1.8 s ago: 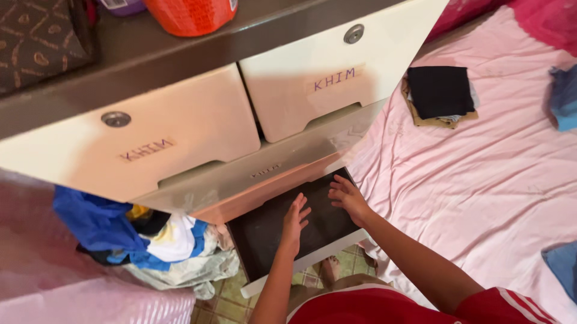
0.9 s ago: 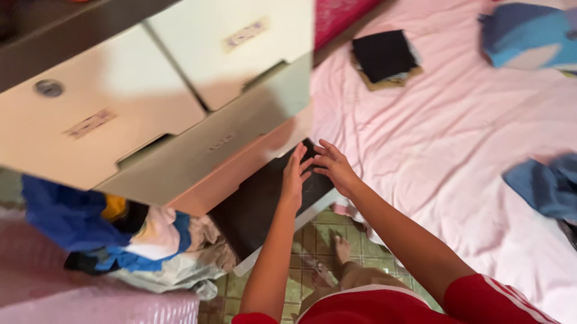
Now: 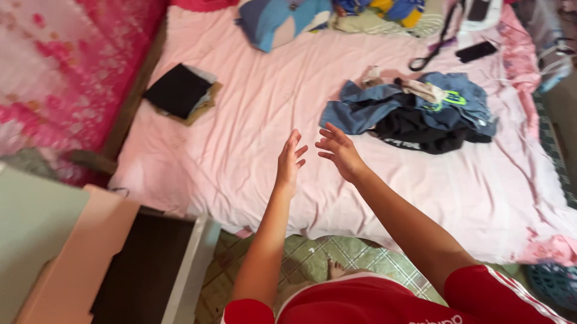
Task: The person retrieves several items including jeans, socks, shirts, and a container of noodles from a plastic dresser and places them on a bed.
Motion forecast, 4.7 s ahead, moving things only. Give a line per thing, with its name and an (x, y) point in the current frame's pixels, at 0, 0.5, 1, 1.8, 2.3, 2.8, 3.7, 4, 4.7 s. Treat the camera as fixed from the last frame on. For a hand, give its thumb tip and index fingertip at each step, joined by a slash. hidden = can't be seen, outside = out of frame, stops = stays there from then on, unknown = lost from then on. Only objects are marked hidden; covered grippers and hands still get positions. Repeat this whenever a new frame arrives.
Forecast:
black and khaki shorts bundle: (179, 93) (179, 93) (179, 93) (179, 93) (179, 93) (179, 93) (178, 105) (177, 104) (225, 88)
left hand: (290, 138)/(294, 130) (285, 115)/(289, 109) (236, 89)/(241, 87) (207, 88)/(207, 89) (172, 92)/(170, 94) (157, 94)/(153, 97) (177, 112)/(163, 116) (172, 107)/(170, 113) (200, 62)/(200, 72)
right hand: (325, 141)/(327, 124) (328, 118)/(330, 105) (285, 86)/(288, 78) (255, 69)/(255, 63) (226, 66)/(227, 61) (203, 76)/(207, 71) (199, 96)/(209, 98) (197, 95)/(207, 98) (238, 60)/(240, 59)

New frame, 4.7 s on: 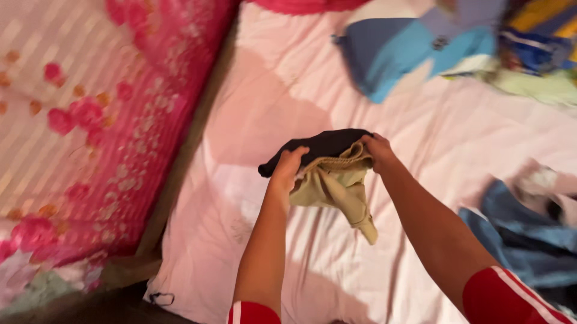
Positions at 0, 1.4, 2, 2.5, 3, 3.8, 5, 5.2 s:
black and khaki shorts bundle: (326, 167) outside stops
light gray shorts: hidden (440, 189) (440, 189) (384, 187) (383, 181) outside outside outside
left hand: (306, 148)/(299, 153) outside (372, 137)/(369, 134) (341, 194)/(332, 190) (367, 210)/(365, 214) outside (505, 185)/(502, 174) (490, 189)/(490, 182)
right hand: (360, 139)/(361, 136) outside (475, 142)/(470, 140) (399, 187)/(419, 178) (404, 196)/(406, 190) outside outside outside

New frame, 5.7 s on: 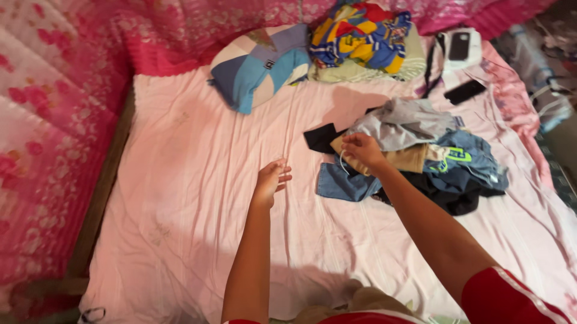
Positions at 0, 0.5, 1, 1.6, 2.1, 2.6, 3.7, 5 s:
left hand: (281, 165)/(285, 161) (278, 203)/(276, 193) outside outside outside outside outside outside
right hand: (345, 145)/(344, 141) (336, 159)/(333, 154) (246, 263)/(229, 247) outside outside outside outside outside

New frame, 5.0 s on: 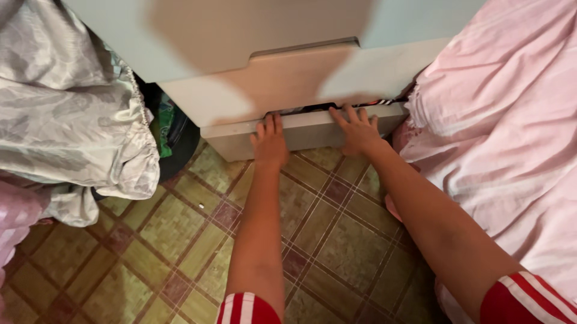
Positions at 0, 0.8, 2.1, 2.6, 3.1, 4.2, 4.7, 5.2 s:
gray bottom drawer: (308, 131) (318, 189) (334, 217) (518, 144) stops
pink garment with striped trim: hidden (375, 139) (327, 162) (285, 201) (359, 138) hidden hidden hidden
left hand: (280, 147)/(276, 115) (294, 198)/(285, 177) (305, 218)/(287, 194) (293, 171)/(288, 163) (294, 136)/(299, 139) unknown
right hand: (340, 152)/(333, 108) (353, 191)/(349, 170) (320, 188)/(317, 169) (346, 208)/(372, 180) (526, 76)/(523, 67) unknown

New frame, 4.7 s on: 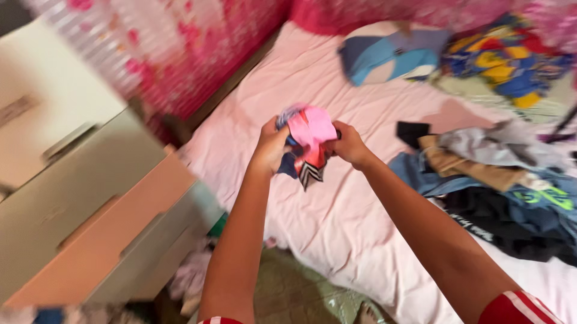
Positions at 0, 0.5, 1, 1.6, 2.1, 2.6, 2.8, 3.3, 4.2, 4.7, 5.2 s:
pink garment with striped trim: (307, 140) (421, 127) (499, 161) stops
green garment with white stripe: (219, 225) (219, 225) (219, 225) (219, 225) (219, 225) (219, 225) (219, 225) (219, 225) (228, 241) (230, 240) (231, 246)
left hand: (296, 121)/(296, 121) (405, 96)/(406, 92) (502, 94)/(496, 87) (283, 120)/(282, 115) (161, 245)/(162, 242) (182, 272)/(182, 270) (196, 282)/(192, 278) (222, 300)/(206, 294) (216, 300)/(207, 298) (217, 300)/(211, 294) (222, 295)/(205, 297)
right hand: (324, 145)/(321, 133) (459, 113)/(459, 109) outside (321, 91)/(316, 89) (197, 209)/(195, 207) (195, 251)/(194, 250) (207, 260)/(204, 255) (236, 277)/(226, 265) (236, 256)/(234, 246) (248, 261)/(244, 256) (237, 258)/(233, 252)

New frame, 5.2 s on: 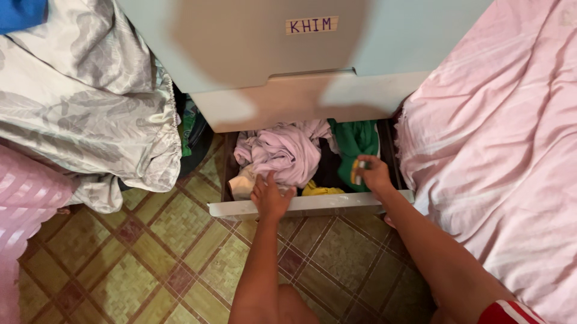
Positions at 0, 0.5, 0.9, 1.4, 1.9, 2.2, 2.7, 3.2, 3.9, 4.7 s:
green garment with white stripe: (355, 148) (330, 178) (357, 184) (327, 176) (373, 142) (458, 66) hidden hidden hidden hidden
left hand: (294, 191)/(274, 170) (318, 183)/(311, 166) (366, 206)/(371, 195) (296, 171)/(303, 172) (304, 145)/(337, 154) (329, 97)/(367, 106) outside unknown
right hand: (356, 170)/(357, 157) (328, 196)/(320, 179) (378, 177)/(384, 157) (347, 183)/(347, 169) (401, 124)/(381, 111) (512, 32)/(459, 25) unknown

